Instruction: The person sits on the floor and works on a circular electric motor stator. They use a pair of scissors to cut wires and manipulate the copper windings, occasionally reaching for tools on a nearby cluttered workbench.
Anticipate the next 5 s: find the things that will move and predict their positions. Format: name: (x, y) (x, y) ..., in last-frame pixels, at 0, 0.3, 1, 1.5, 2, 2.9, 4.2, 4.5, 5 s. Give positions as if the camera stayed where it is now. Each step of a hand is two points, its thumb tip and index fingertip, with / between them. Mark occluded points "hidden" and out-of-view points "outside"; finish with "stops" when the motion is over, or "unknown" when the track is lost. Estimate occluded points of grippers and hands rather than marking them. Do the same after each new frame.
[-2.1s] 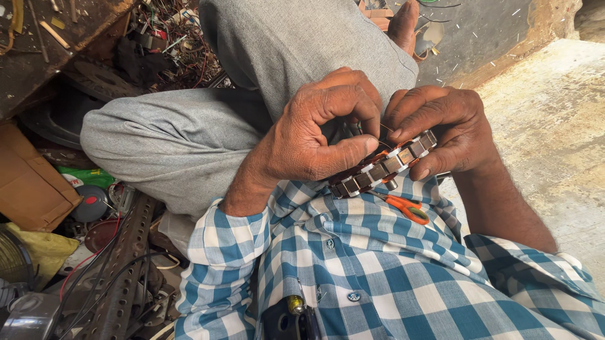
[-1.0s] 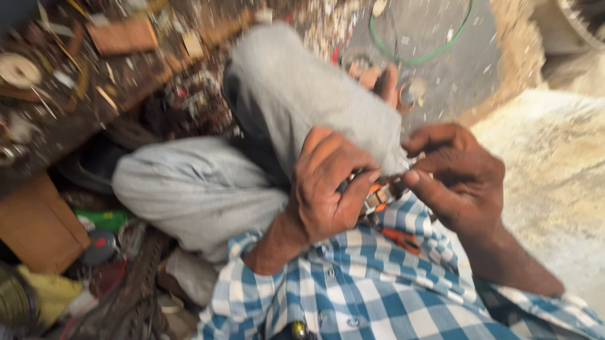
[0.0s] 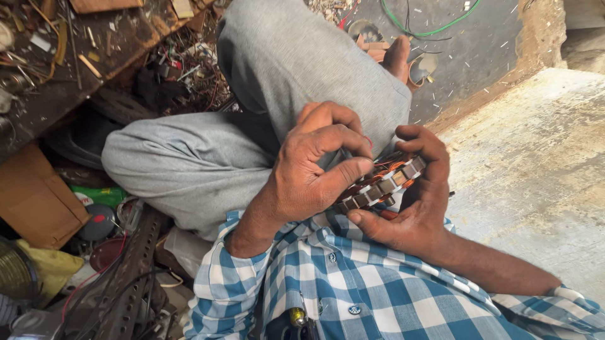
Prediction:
circular motor stator with copper windings and shaft: (380, 184) (382, 184) (379, 181) (381, 177) (370, 180) (387, 162) (380, 164) stops
left hand: (366, 163)/(364, 154) (367, 166)/(364, 158) (376, 169)/(379, 158) (370, 164)/(386, 158) (373, 164)/(398, 133) (384, 192)/(389, 183) (378, 192)/(385, 187) stops
right hand: (356, 213)/(407, 142) (358, 211)/(408, 140) (355, 210)/(407, 139) (355, 210)/(407, 133) (369, 200)/(383, 185) (392, 204)/(403, 193) (393, 178)/(402, 172) (389, 169)/(403, 162) (396, 164)/(409, 159)

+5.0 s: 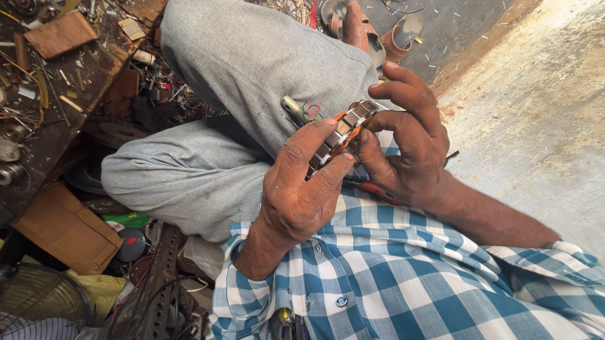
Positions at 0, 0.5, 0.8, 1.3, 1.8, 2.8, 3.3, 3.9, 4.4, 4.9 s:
circular motor stator with copper windings and shaft: (338, 138) (336, 141) (333, 140) (331, 140) (324, 148) (333, 149) (327, 153) (328, 150) (316, 170) (337, 153)
left hand: (346, 164)/(347, 158) (344, 169)/(345, 161) (359, 189)/(361, 172) (370, 193)/(368, 179) (342, 171)/(345, 166) (344, 172)/(332, 162) (339, 179)/(338, 175) (346, 168)/(335, 157) (272, 175)/(271, 111) (311, 151)/(321, 113)
right hand: (358, 134)/(371, 126) (360, 152)/(370, 146) (353, 163)/(364, 154) (346, 170)/(352, 155) (353, 158)/(357, 147) (333, 193)/(339, 181) (344, 165)/(335, 150) (336, 183)/(342, 171) (333, 183)/(326, 176) (350, 164)/(353, 155)

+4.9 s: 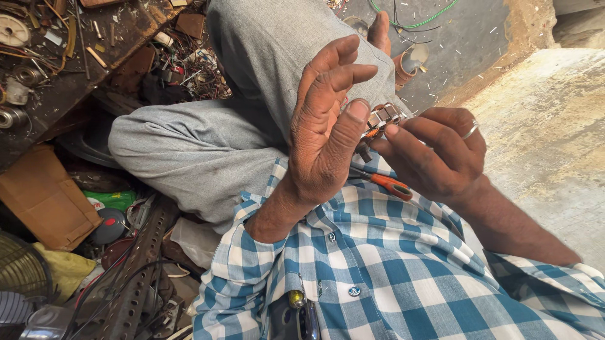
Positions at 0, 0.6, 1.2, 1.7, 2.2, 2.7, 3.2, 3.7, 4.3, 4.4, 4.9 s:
circular motor stator with copper windings and shaft: (372, 125) (377, 123) (379, 122) (363, 123) (376, 119) (379, 116) (378, 114) (377, 116) (364, 128) (370, 124) (379, 132)
left hand: (356, 111)/(369, 81) (365, 110)/(373, 85) (370, 108)/(376, 89) (376, 124)/(386, 108) (383, 132)/(374, 138) (381, 135)/(374, 138) (380, 137)/(375, 136) (375, 137)/(368, 142) (301, 163)/(275, 123) (316, 170)/(298, 138) (308, 193)/(287, 149)
right hand: (376, 145)/(386, 131) (370, 144)/(382, 130) (399, 142)/(410, 116) (387, 137)/(392, 129) (404, 123)/(396, 141) (396, 134)/(396, 131) (401, 138)/(391, 125) (422, 122)/(409, 143) (390, 130)/(393, 93) (390, 135)/(402, 83) (406, 152)/(378, 75)

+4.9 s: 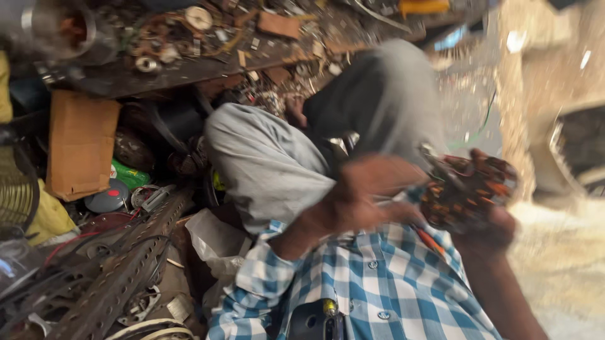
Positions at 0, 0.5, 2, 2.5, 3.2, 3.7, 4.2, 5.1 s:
circular motor stator with copper windings and shaft: (466, 192) (424, 186) (405, 199) (399, 201) (400, 199) (399, 199) (400, 198) (409, 197)
left hand: (401, 211)/(403, 170) (205, 44)/(182, 16) (372, 66)/(352, 66) (364, 72)/(350, 75) (361, 75)/(342, 80) (364, 78)/(354, 81) (362, 79)/(345, 80) (380, 90)/(362, 88)
right hand: (494, 211)/(474, 153) (442, 210)/(439, 153) (403, 237)/(401, 158) (399, 235)/(401, 157) (395, 232)/(398, 154) (393, 233)/(398, 153) (396, 234)/(395, 157) (403, 235)/(409, 153)

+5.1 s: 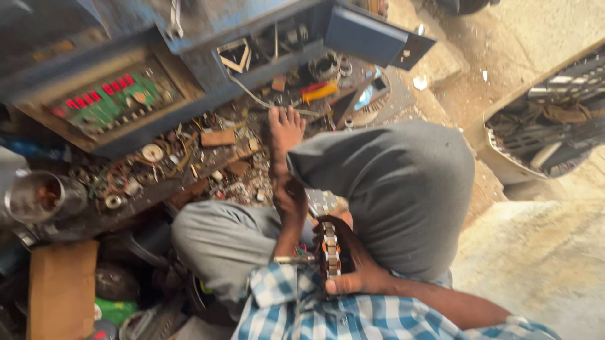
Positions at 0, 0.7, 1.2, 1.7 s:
left hand: (298, 181)/(286, 184) (283, 165)/(270, 173) (282, 172)/(272, 179) (283, 184)/(279, 183)

